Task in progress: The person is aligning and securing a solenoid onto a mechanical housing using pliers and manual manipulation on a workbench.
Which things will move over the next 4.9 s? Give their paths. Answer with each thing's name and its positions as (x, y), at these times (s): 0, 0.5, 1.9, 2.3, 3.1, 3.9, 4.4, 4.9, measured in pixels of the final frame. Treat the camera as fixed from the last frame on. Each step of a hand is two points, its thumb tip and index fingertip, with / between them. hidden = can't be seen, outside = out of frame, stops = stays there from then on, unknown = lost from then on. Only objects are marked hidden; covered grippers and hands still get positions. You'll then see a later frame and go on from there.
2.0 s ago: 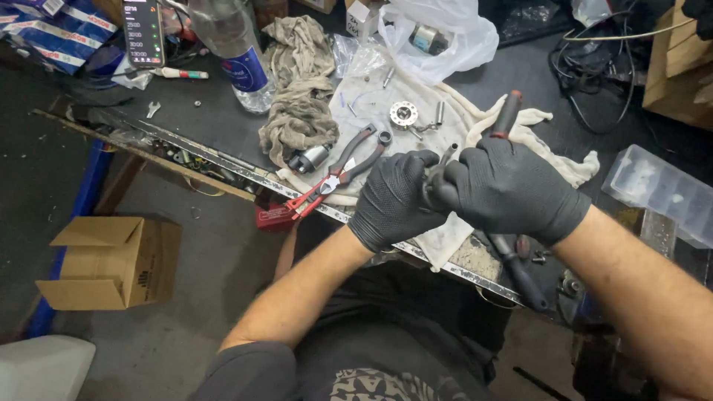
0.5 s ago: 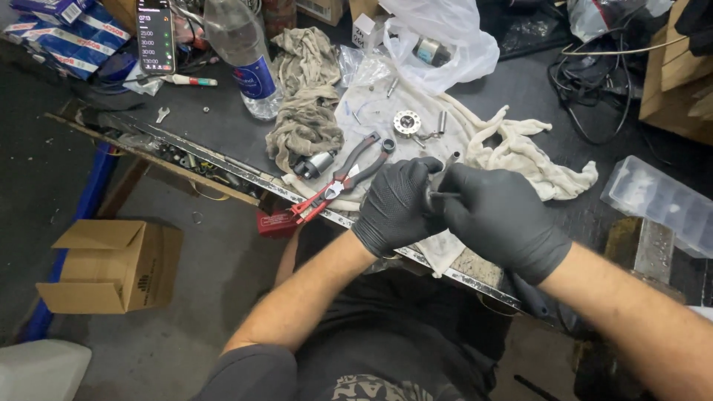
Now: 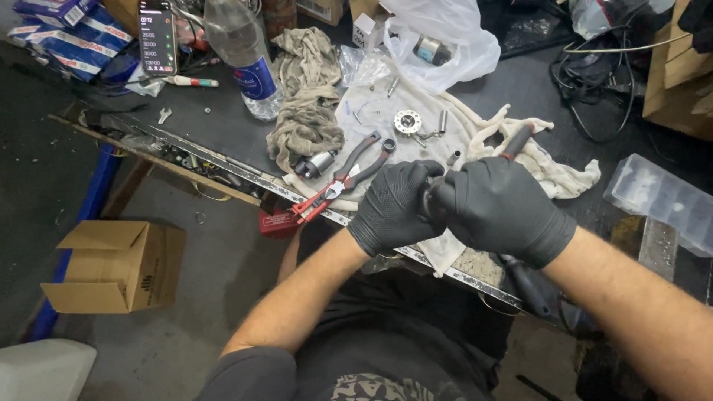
ratchet with black and red handle: (504, 158) (492, 142) (504, 175) (500, 147) (489, 144) (498, 156) (509, 162) (521, 191)
left hand: (447, 214)/(439, 169) (444, 226)/(446, 176) (443, 216)/(441, 173) (440, 218)/(437, 168) (433, 223)/(437, 173) (436, 230)/(441, 178) (441, 226)/(443, 176) (441, 215)/(437, 182)
right hand: (441, 202)/(453, 200) (443, 195)/(455, 208) (445, 200)/(449, 196) (442, 187)/(452, 197) (435, 190)/(450, 203) (427, 203)/(441, 203) (441, 191)/(444, 193) (449, 208)/(442, 188)

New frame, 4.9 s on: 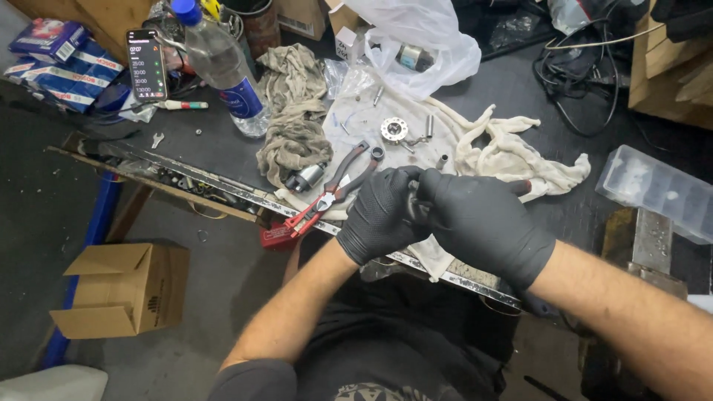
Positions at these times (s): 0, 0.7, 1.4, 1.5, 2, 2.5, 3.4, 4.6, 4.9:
grey metal motor housing: (416, 203) (401, 185) (409, 192) (408, 192) (399, 187) (409, 192) (420, 208) (420, 223) (420, 224)
ratchet with black and red handle: (507, 189) (499, 148) (474, 195) (476, 194) (471, 180) (505, 163) (483, 208) (503, 183) (491, 236)
slim silver socket bit: hidden (427, 185) (437, 195) (436, 194) (429, 186) (439, 190) hidden (439, 223) hidden
left hand: (428, 218)/(422, 186) (424, 207)/(405, 155) (427, 215)/(413, 164) (422, 216)/(408, 165) (421, 211)/(403, 161) (426, 208)/(409, 164) (430, 212)/(422, 184) (431, 224)/(421, 197) (434, 226)/(421, 199)
right hand: (437, 210)/(429, 191) (443, 193)/(446, 185) (437, 205)/(434, 186) (439, 203)/(435, 183) (445, 182)/(432, 157) (456, 207)/(460, 188) (441, 200)/(453, 209) (436, 228)/(473, 223) (443, 223)/(456, 229)

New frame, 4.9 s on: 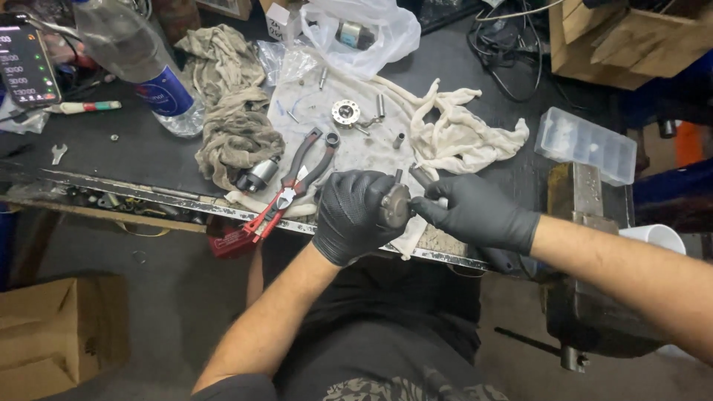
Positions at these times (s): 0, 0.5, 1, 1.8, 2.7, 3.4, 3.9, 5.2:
ratchet with black and red handle: (462, 207) (476, 181) (466, 153) (470, 203) (448, 161) (454, 166) (456, 177) (463, 173)
slim silver socket bit: hidden hidden hidden hidden (387, 221) (390, 225) (391, 227) (401, 227)
left hand: (408, 206)/(394, 181) (408, 208)/(390, 185) (405, 208)/(387, 187) (405, 208)/(388, 185) (405, 211)/(388, 184) (390, 201)/(389, 205) (405, 215)/(387, 183) (413, 221)/(390, 185)
right hand: (415, 201)/(428, 206) (410, 208)/(438, 213) (414, 204)/(445, 209) (414, 205)/(442, 218) (393, 217)/(425, 215) (394, 226)/(414, 220) (393, 228)/(415, 229) (397, 230)/(430, 224)

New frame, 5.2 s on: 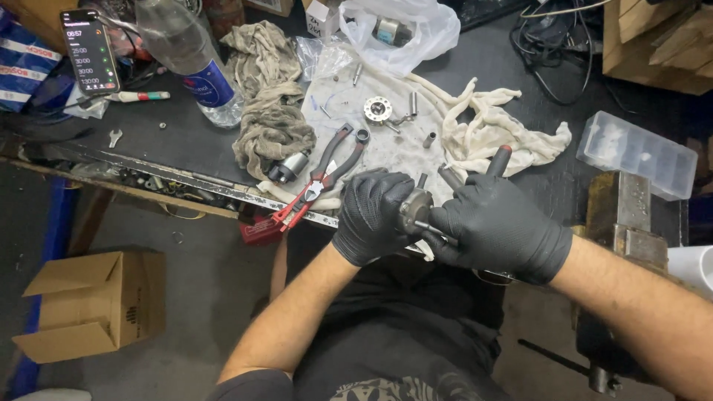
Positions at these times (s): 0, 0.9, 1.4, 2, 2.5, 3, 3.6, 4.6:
ratchet with black and red handle: (494, 175) (487, 170) (483, 162) (488, 173) (500, 188) (508, 180) (510, 161) (505, 147)
slim silver socket bit: (424, 226) (417, 223) (416, 224) (414, 224) (422, 227) (429, 219) (443, 208) (442, 209)
left hand: (438, 221)/(417, 183) (437, 220)/(417, 183) (435, 212)/(418, 178) (429, 210)/(412, 183) (428, 208)/(413, 184) (436, 205)/(421, 180) stops
right hand: (420, 229)/(455, 225) (419, 225)/(424, 200) (427, 187)/(438, 202) (408, 220)/(431, 213) (422, 228)/(439, 234) (431, 225)/(456, 231) (453, 217)/(479, 210) (445, 201)/(479, 206)

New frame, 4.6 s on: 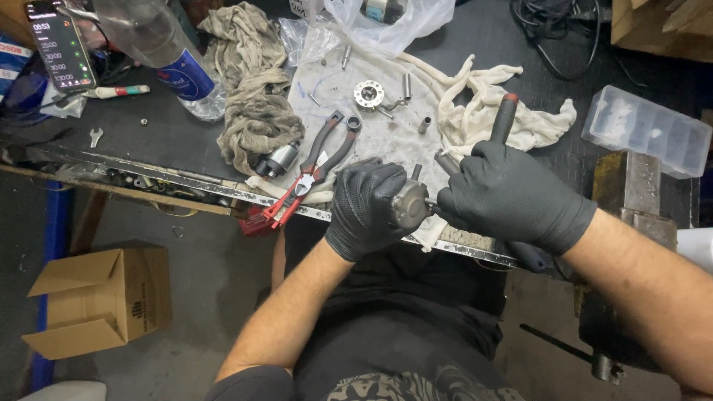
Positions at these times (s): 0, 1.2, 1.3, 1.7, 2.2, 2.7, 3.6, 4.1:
right hand: (436, 196)/(472, 201) (445, 173)/(466, 196) (446, 179)/(469, 199) (433, 178)/(464, 206) (437, 178)/(462, 209) (435, 177)/(458, 208) (435, 186)/(461, 207) (435, 187)/(461, 207)

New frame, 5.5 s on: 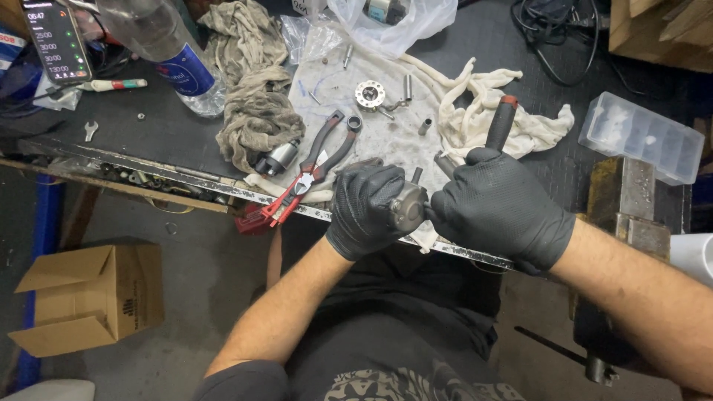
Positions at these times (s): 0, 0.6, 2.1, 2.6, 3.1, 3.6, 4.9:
grey metal motor housing: (409, 208) (410, 209) (340, 173) (346, 176) (355, 179) (354, 182) (380, 193)
ratchet with black and red handle: (496, 141) (499, 141) (461, 154) (443, 129) (442, 116) (435, 119) (422, 155)
short dark metal socket: (424, 126) (424, 126) (424, 126) (396, 135) (397, 141) (397, 150) hidden
left hand: (425, 203)/(404, 176) (426, 207)/(403, 181) (379, 185)/(327, 141) (385, 180)/(333, 143) (391, 189)/(343, 145) (395, 187)/(368, 159) (396, 171)/(395, 152)
right hand: (429, 192)/(462, 212) (429, 204)/(462, 216) (410, 174)/(407, 166) (400, 133)/(401, 148) (418, 131)/(440, 118) (409, 138)/(399, 146) (413, 159)/(393, 140)

